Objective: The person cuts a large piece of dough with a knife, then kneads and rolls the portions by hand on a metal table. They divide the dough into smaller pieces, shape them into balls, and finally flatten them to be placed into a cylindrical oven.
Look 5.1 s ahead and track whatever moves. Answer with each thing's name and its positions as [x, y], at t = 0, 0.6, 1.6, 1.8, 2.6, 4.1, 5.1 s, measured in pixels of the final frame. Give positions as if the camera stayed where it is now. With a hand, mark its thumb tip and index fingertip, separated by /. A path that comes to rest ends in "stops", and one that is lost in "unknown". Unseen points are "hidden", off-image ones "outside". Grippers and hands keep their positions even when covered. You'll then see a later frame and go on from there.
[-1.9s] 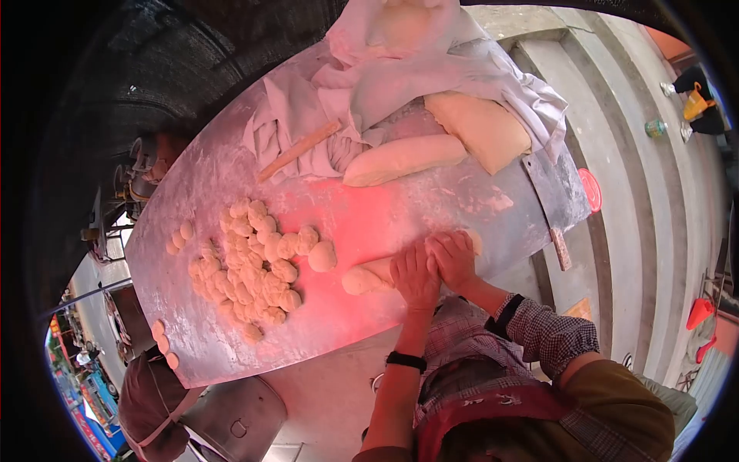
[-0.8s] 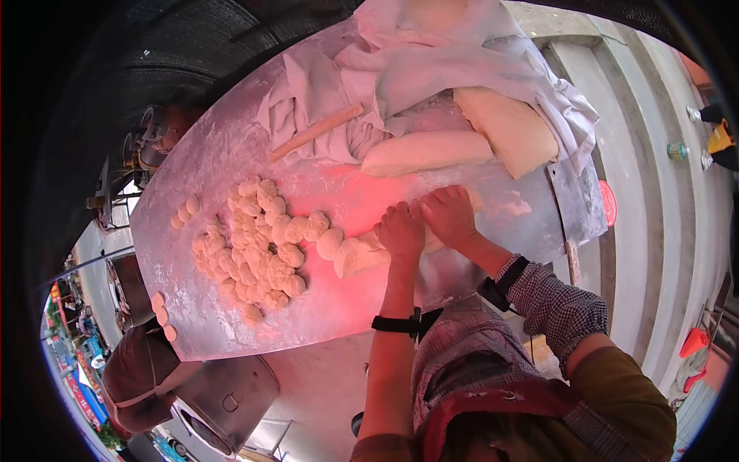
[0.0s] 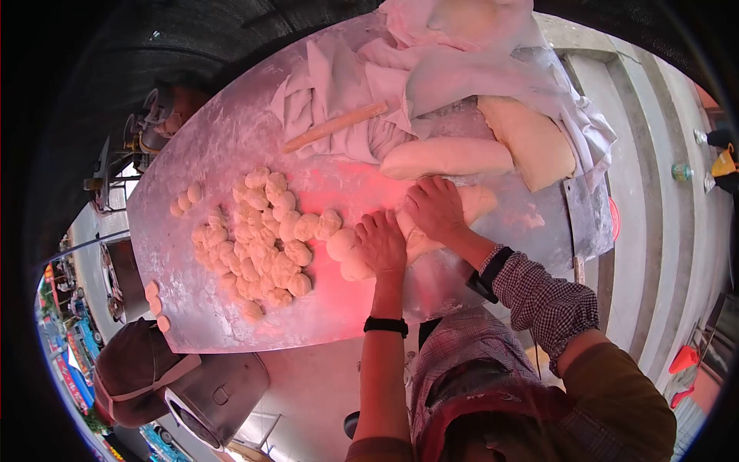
long dough log: [416, 231] [430, 271] [423, 240] [431, 268] [432, 273] [422, 268] [409, 266]
left hand: [389, 215]/[382, 219] [414, 278]/[402, 267] [422, 189]/[420, 201] [446, 252]/[434, 241] [452, 248]/[436, 234] [496, 265]/[476, 225] [444, 244]/[413, 222]
right hand: [410, 201]/[415, 197] [424, 279]/[422, 269] [433, 192]/[436, 190] [452, 262]/[449, 246] [518, 236]/[522, 218] [503, 179]/[494, 169] [464, 217]/[463, 193]

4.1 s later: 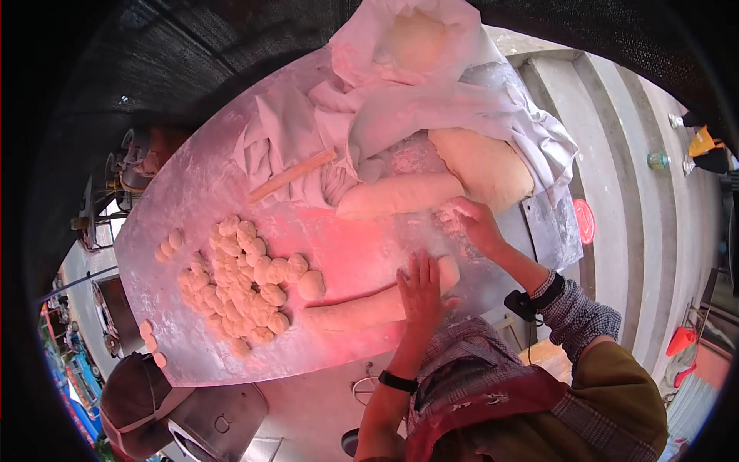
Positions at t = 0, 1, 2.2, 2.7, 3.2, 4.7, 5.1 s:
long dough log: [383, 304] [369, 305] [376, 301] [366, 315] [366, 312] [347, 324] [344, 327]
small dough piece: hidden hidden hidden hidden hidden [419, 288] [321, 247]
left hand: [456, 294]/[432, 259] [402, 281]/[370, 263] [342, 349]/[321, 332] [411, 303]/[389, 278] [424, 285]/[414, 273] [395, 281]/[387, 276] [393, 302]/[370, 286]
right hand: [453, 215]/[443, 205] [412, 259]/[410, 236] [429, 305]/[420, 286] [425, 275]/[422, 260] [413, 260]/[411, 270] [394, 283]/[398, 284] [361, 268]/[364, 260]

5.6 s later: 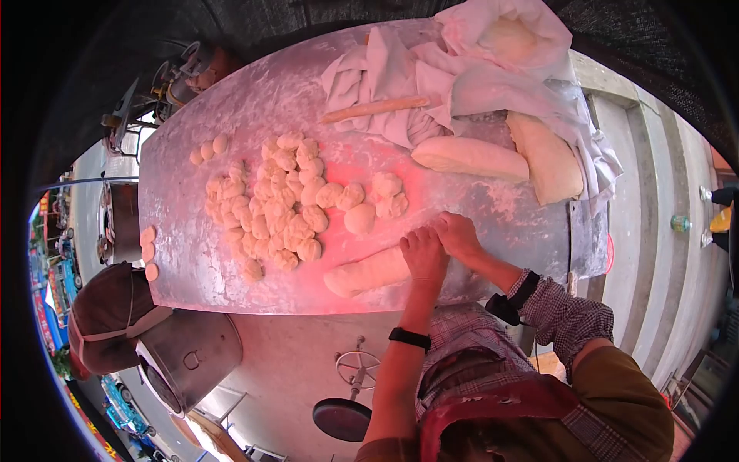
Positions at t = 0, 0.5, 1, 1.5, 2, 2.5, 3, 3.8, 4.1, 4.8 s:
long dough log: [389, 266] [383, 269] [384, 274] [369, 278] [380, 281] [367, 278] [373, 284] [375, 295] [375, 270] [384, 279]
small dough piece: hidden [413, 191] [372, 154] stops
small dough piece: hidden hidden hidden [388, 257] [378, 229] stops
small dough piece: hidden hidden hidden hidden hidden [421, 276] [424, 213] [426, 211] [384, 171] [388, 168]
left hand: [438, 241]/[430, 233] [428, 260]/[410, 238] [429, 256]/[421, 242] [429, 257]/[413, 242] [424, 264]/[413, 253] [423, 258]/[409, 241] [415, 272]/[404, 259] [415, 308]/[390, 276] [414, 268]/[387, 248] [416, 264]/[410, 256]
right hand: [436, 220]/[439, 224] [420, 215]/[421, 205] [428, 232]/[429, 237] [385, 261]/[383, 253] [415, 244]/[415, 248] [409, 271]/[413, 267] [405, 252]/[406, 257] [420, 245]/[426, 212] [386, 209]/[386, 179] [414, 243]/[414, 246]

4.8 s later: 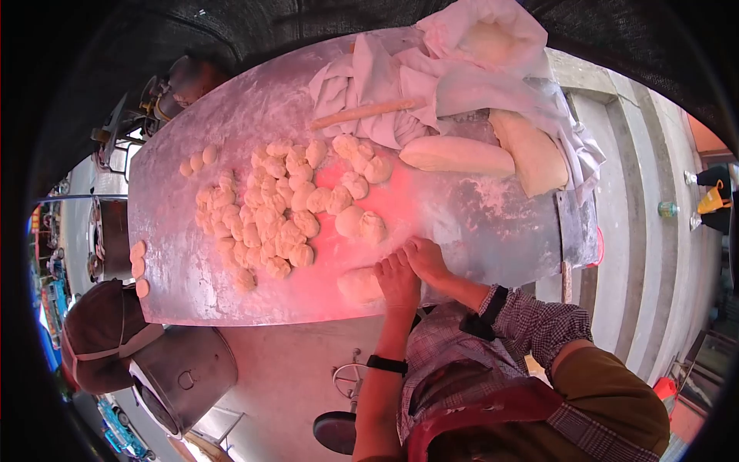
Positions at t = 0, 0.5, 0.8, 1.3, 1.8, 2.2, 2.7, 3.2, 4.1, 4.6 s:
long dough log: [379, 280] [373, 275] [372, 285] [365, 286] [376, 286] [365, 290] [373, 284] [361, 291] [374, 290] [370, 275]
small dough piece: hidden hidden hidden [416, 285] [409, 207] stops
small dough piece: hidden hidden hidden hidden hidden [406, 276] [421, 224] stops
small dough piece: hidden hidden hidden hidden hidden hidden hidden [395, 282] [347, 248] [347, 248]
left hand: [410, 262]/[404, 255] [404, 271]/[388, 261] [404, 270]/[389, 259] [396, 260]/[392, 258] [392, 278]/[379, 264] [386, 270]/[382, 270] [388, 283]/[375, 266] [377, 277]/[371, 276] [376, 288]/[366, 278] [379, 270]/[368, 267]
right hand: [407, 242]/[407, 246] [378, 260]/[373, 228] [389, 251]/[390, 254] [395, 276]/[396, 280] [378, 255]/[381, 259] [386, 262]/[393, 268] [370, 260]/[373, 255] [375, 270]/[379, 272] [372, 267]/[373, 271] [366, 314]/[367, 312]

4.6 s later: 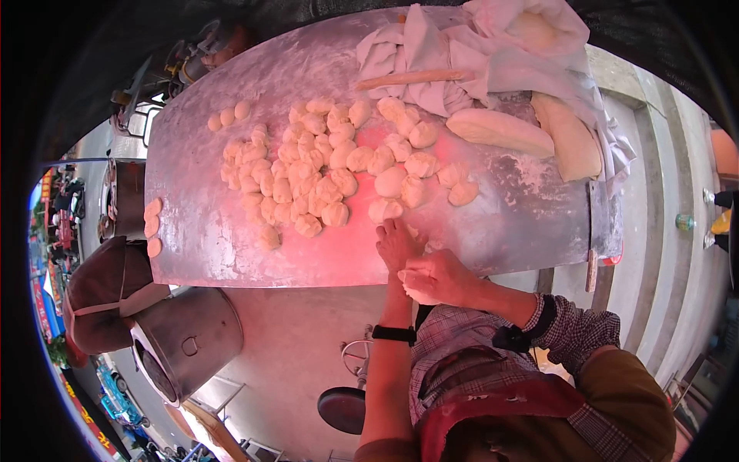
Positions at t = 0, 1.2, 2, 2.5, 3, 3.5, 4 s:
long dough log: [406, 240] [359, 274] hidden hidden hidden hidden hidden
thick dough log: [501, 131] [501, 131] [501, 131] [501, 131] [506, 130] [493, 132] [497, 146]
small dough piece: [420, 288] [442, 213] [442, 213] hidden hidden hidden hidden
small dough piece: hidden [374, 314] [349, 235] stops
left hand: [416, 235]/[405, 231] [371, 261]/[366, 265] [441, 224]/[433, 214] [492, 155]/[492, 138] [510, 148]/[509, 108] [460, 194]/[461, 175] [497, 143]/[492, 110]
right hand: [409, 274]/[407, 272] [350, 302]/[350, 300] [536, 175]/[535, 164] [545, 172]/[541, 161] [584, 144]/[584, 133] [520, 154]/[516, 118] [520, 155]/[517, 129]

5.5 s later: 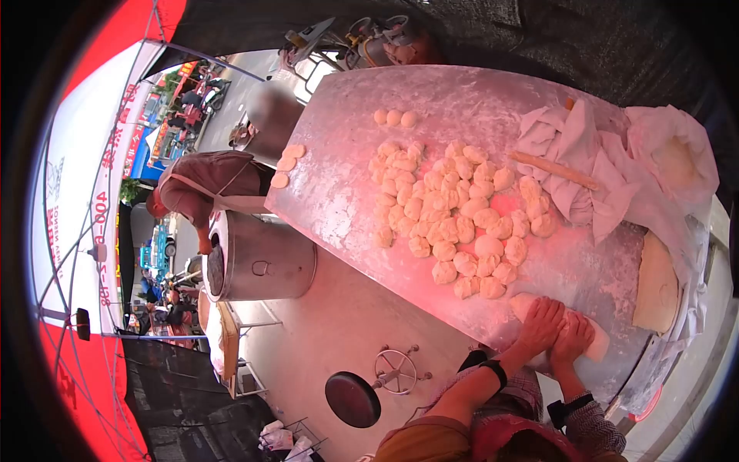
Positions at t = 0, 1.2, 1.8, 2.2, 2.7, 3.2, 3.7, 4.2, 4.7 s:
thick dough log: [559, 326] [571, 301] [561, 304] [555, 303] [565, 293] [564, 311] [559, 319] [560, 296] [560, 296]
left hand: [563, 319]/[560, 306] [550, 277]/[541, 268] [597, 300]/[590, 289] [591, 280]/[582, 281] [590, 279]/[586, 273] [570, 331]/[572, 313] [567, 319]/[559, 294] [596, 282]/[577, 226] [591, 280]/[577, 223]
right hand: [564, 322]/[571, 311] [560, 278]/[563, 271] [600, 295]/[606, 290] [597, 287]/[599, 284] [594, 283]/[601, 280] [593, 333]/[599, 323] [603, 326]/[608, 315] [671, 172]/[675, 162] [655, 171]/[655, 167]

